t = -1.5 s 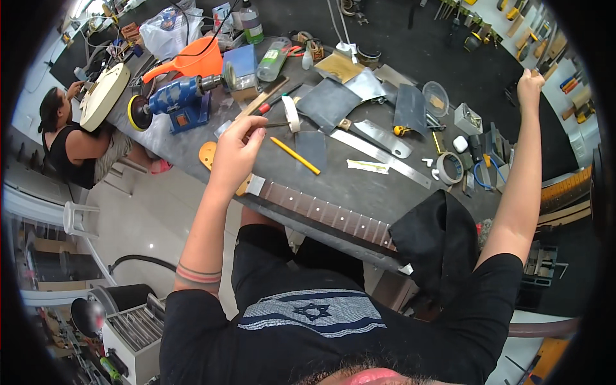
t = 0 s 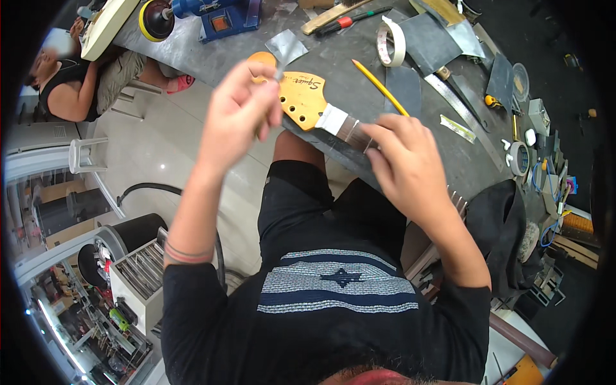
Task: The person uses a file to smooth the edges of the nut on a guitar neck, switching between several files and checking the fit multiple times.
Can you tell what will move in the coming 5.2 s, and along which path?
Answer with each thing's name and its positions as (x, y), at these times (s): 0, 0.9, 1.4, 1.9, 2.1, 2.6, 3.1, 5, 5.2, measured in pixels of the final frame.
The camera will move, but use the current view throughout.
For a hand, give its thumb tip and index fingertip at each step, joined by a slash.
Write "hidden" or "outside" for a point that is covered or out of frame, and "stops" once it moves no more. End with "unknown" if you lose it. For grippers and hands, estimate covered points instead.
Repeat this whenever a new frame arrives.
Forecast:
small metal file with yellow and black handle: (280, 71) (323, 130) (318, 142) (325, 124) (317, 136) (322, 120) (323, 110) (323, 116) (309, 134)
left hand: (274, 83)/(280, 77) (310, 138)/(318, 128) (305, 153)/(312, 141) (311, 143)/(319, 130) (302, 157)/(312, 142) (306, 142)/(314, 127) (308, 136)/(314, 116) (303, 147)/(315, 128) (295, 157)/(309, 141)
right hand: (378, 154)/(372, 131) (358, 158)/(338, 132) (360, 156)/(335, 131) (355, 155)/(333, 126) (356, 155)/(334, 125) (350, 153)/(332, 124) (349, 153)/(339, 126) stops

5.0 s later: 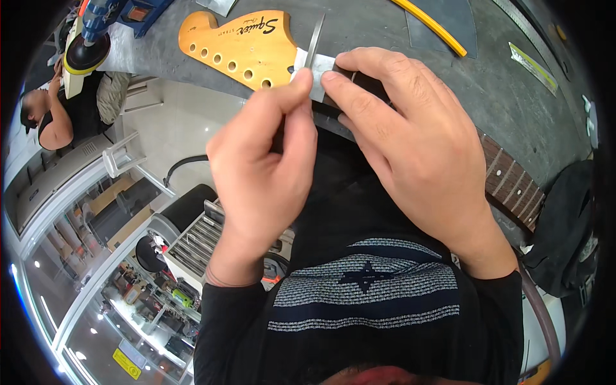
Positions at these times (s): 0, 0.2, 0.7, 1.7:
small metal file with yellow and black handle: (308, 65) (293, 98) (301, 65) (260, 93)
left hand: (291, 120)/(296, 90) (284, 136)/(291, 113) (294, 104)/(291, 77) (237, 95)/(252, 66)
right hand: (359, 119)/(336, 82) (362, 120)/(336, 82) (358, 111)/(331, 79) (376, 106)/(311, 84)

